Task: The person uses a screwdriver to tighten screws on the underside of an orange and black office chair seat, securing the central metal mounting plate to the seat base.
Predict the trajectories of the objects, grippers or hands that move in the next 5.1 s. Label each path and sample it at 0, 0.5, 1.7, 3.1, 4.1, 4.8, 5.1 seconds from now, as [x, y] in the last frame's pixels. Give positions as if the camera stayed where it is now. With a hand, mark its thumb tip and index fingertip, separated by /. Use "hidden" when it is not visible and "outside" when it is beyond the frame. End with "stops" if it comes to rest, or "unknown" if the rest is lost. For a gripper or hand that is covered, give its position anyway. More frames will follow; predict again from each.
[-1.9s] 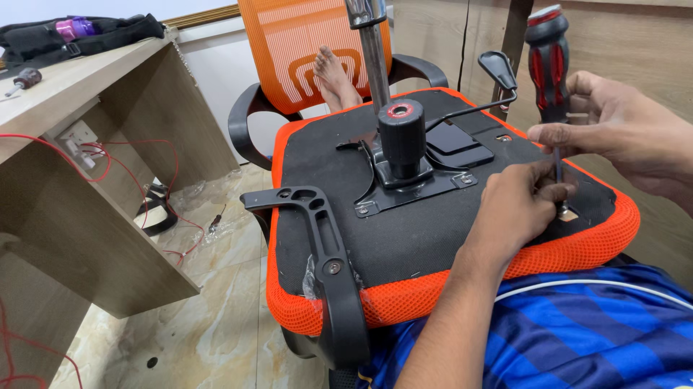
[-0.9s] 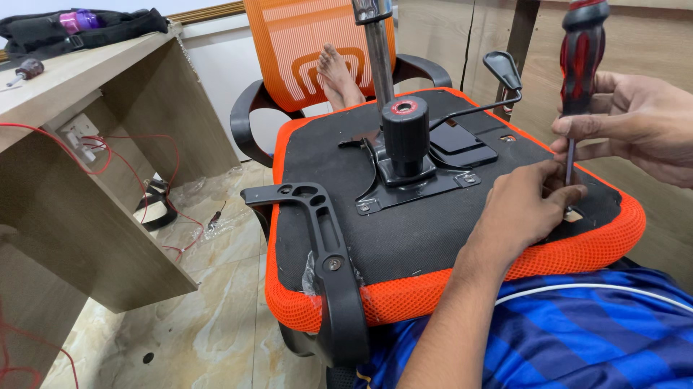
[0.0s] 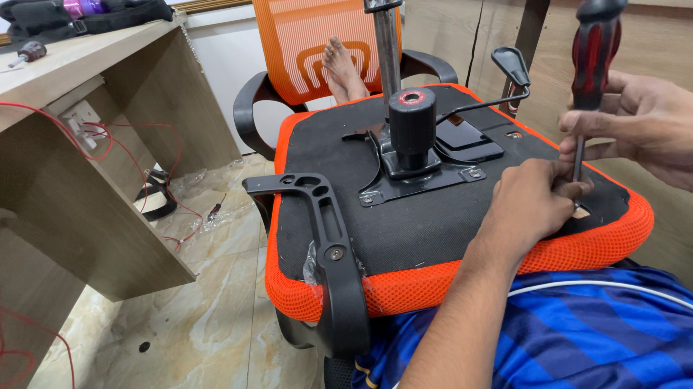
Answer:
red and black screwdriver: [589, 82] [596, 84] [578, 89] [603, 86] [575, 94] [564, 95] [558, 98]
left hand: [584, 191]/[577, 180] [585, 192]/[582, 178] [585, 190]/[587, 177] [587, 192]/[595, 181] [577, 189]/[588, 187] [576, 182]/[580, 182] [576, 185]/[586, 183]
right hand: [571, 120]/[572, 104] [575, 117]/[571, 106] [568, 124]/[547, 123] [577, 117]/[572, 108] [568, 132]/[555, 111] [550, 133]/[552, 116] [553, 127]/[541, 120]

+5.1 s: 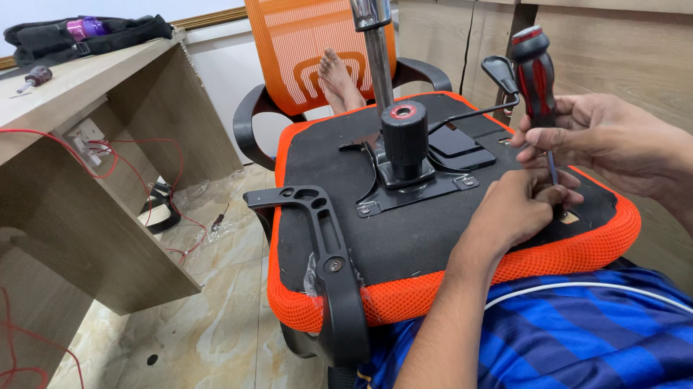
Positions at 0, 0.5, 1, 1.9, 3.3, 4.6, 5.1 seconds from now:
red and black screwdriver: [540, 108] [516, 126] [521, 123] [569, 101] [548, 101] [540, 106] [556, 104]
right hand: [537, 136]/[526, 129] [529, 145]/[514, 130] [553, 138]/[521, 122] [571, 132]/[555, 118] [547, 101]/[527, 110] [559, 69]/[550, 117] [560, 75]/[538, 111]

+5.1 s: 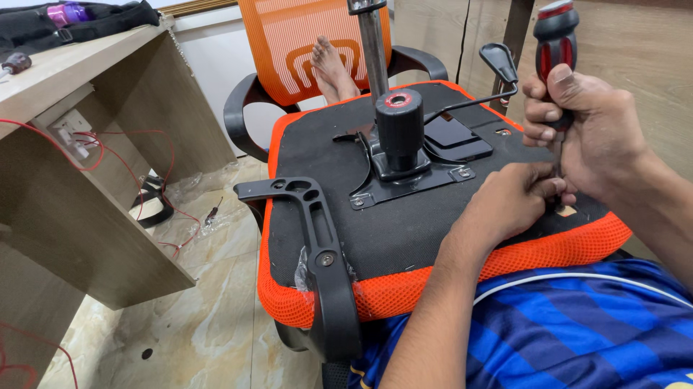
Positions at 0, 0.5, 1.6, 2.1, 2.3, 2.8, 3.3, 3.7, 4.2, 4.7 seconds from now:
red and black screwdriver: [558, 89] [562, 82] [613, 50] [494, 77] [484, 72] [481, 66] [466, 74] [473, 70] [464, 73] [472, 73]
left hand: [562, 181]/[566, 189] [561, 182]/[568, 189] [551, 180]/[561, 178] [453, 159]/[456, 155] [448, 164]/[451, 161] [460, 162]/[464, 158] [468, 163]/[463, 153] [469, 157]/[464, 153] [465, 160]/[466, 154] [467, 156]/[461, 151]
right hand: [563, 58]/[539, 96] [572, 40]/[559, 88] outside/[611, 27] [496, 51]/[480, 62] [484, 46]/[476, 52] [476, 56]/[469, 59] [442, 72]/[460, 98] [456, 60]/[463, 87] [457, 57]/[462, 95] [467, 60]/[465, 86]

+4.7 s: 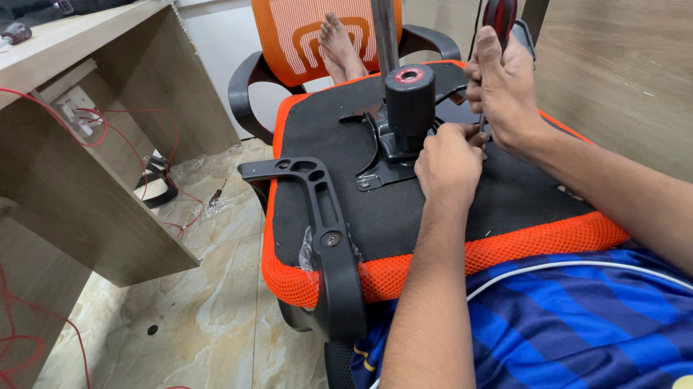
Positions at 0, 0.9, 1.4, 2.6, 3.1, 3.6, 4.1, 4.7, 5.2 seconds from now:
red and black screwdriver: [494, 48] [483, 52] [478, 53] [478, 48] [490, 47] [487, 48] [472, 51] [480, 50] [488, 49]
right hand: [490, 32]/[485, 63] [485, 40]/[472, 57] [481, 50]/[462, 60] [485, 44]/[475, 53] [496, 40]/[484, 56] [493, 41]/[481, 61] [479, 55]/[466, 70] [482, 55]/[477, 53] [479, 53]/[473, 54]

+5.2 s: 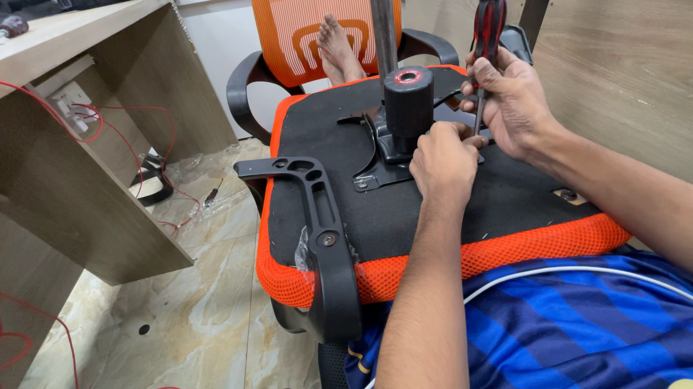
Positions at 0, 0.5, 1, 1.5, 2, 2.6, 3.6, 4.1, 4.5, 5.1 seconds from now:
red and black screwdriver: [486, 52] [490, 52] [485, 49] [470, 47] [476, 48] [481, 51] [474, 52] [484, 47] stops
right hand: [477, 56]/[471, 57] [471, 60]/[470, 50] [478, 54]/[464, 54] [479, 56]/[473, 51] [487, 59]/[473, 52] [472, 60]/[464, 53] [472, 64]/[475, 44] [480, 57]/[485, 38] [483, 55]/[482, 37] [487, 52]/[479, 43]

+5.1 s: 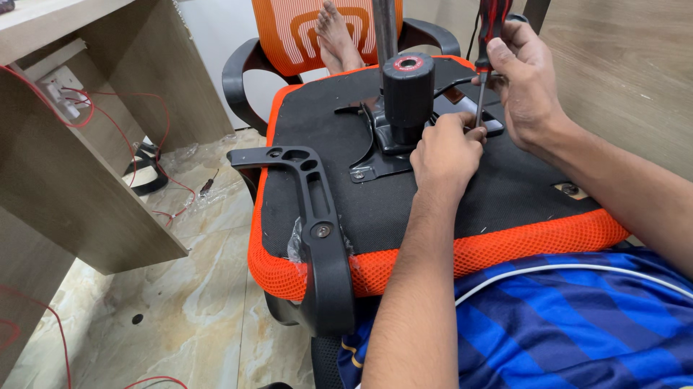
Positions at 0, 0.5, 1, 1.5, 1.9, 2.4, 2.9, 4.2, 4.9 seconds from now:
right hand: [494, 41]/[486, 31] [478, 54]/[476, 39] [481, 54]/[484, 33] [486, 50]/[476, 40] [482, 53]/[481, 37] [479, 52]/[479, 40] [482, 47]/[484, 34] [492, 39]/[481, 30] [495, 43]/[486, 30]

